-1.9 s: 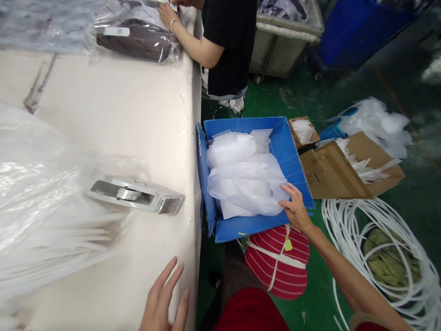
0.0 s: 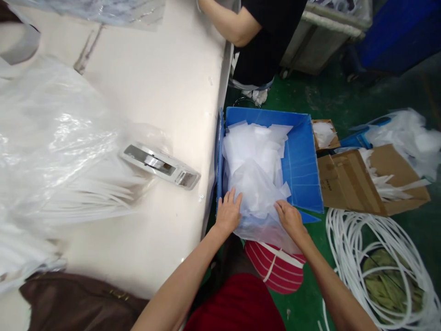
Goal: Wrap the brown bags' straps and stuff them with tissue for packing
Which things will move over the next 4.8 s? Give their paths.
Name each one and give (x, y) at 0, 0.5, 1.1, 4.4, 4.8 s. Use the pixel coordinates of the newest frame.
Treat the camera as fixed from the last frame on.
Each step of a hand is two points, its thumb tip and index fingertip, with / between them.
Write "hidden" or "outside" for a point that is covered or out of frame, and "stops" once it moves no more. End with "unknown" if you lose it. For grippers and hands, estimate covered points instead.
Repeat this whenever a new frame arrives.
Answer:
translucent white plastic wrap: (260, 202) (268, 191) (272, 176) stops
left hand: (238, 215)/(241, 195) (232, 180)/(235, 185) (216, 230)/(217, 221) unknown
right hand: (270, 204)/(273, 207) (306, 185)/(300, 191) (296, 191)/(291, 181) outside (218, 261)/(223, 251)

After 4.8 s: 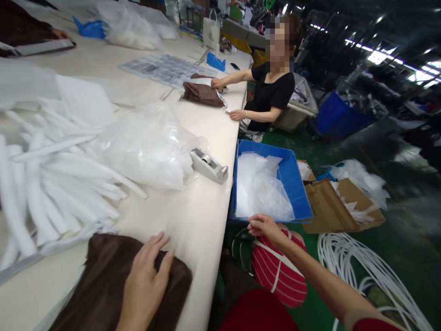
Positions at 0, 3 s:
left hand: (168, 253)/(167, 241) (196, 213)/(196, 195)
right hand: (249, 222)/(249, 223) (231, 235)/(232, 217)

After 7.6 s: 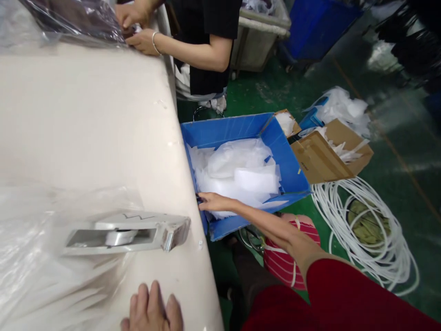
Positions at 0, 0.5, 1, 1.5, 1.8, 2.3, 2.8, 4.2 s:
blue corrugated plastic box: (245, 170) (261, 178) stops
long white foam strip: (255, 182) (259, 193) (238, 326) outside hidden hidden hidden outside
left hand: (171, 296)/(152, 280) (169, 299)/(154, 281) (237, 329)/(230, 299) outside outside unknown
right hand: (194, 204)/(193, 196) (273, 214)/(273, 214) outside outside unknown

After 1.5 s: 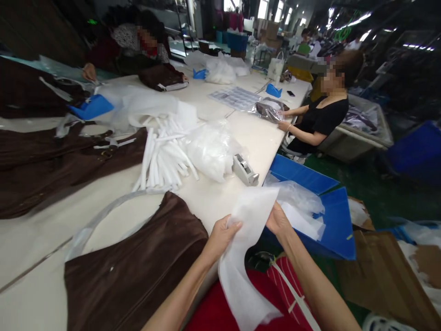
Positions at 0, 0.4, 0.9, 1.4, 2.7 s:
long white foam strip: (241, 253) (238, 244) (226, 261) (220, 253) (218, 233)
left hand: (243, 223)/(242, 224) (237, 242)/(233, 236) (197, 228)/(203, 213) (192, 233)/(207, 234) (222, 236)/(225, 246)
right hand: (261, 193)/(252, 195) (267, 190)/(260, 187) (234, 225)/(241, 231) (231, 219)/(230, 219) (268, 201)/(261, 200)

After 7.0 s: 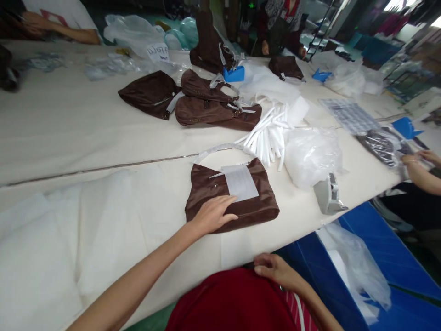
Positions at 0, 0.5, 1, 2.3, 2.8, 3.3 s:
brown leather handbag: (231, 200) (238, 204) (239, 202) (231, 201) stops
thin white foam sheet: (145, 207) (145, 207) (145, 207) (145, 207) (165, 198) (228, 239)
left hand: (237, 217)/(237, 201) (210, 220)/(221, 213) (203, 220)/(218, 212) (237, 220)/(240, 206) (163, 201)/(152, 203) (212, 252)/(209, 256)
right hand: (256, 256)/(255, 255) (264, 211)/(253, 206) (266, 209)/(258, 206) (248, 216)/(243, 204) (252, 227)/(241, 207) (250, 209)/(246, 205)

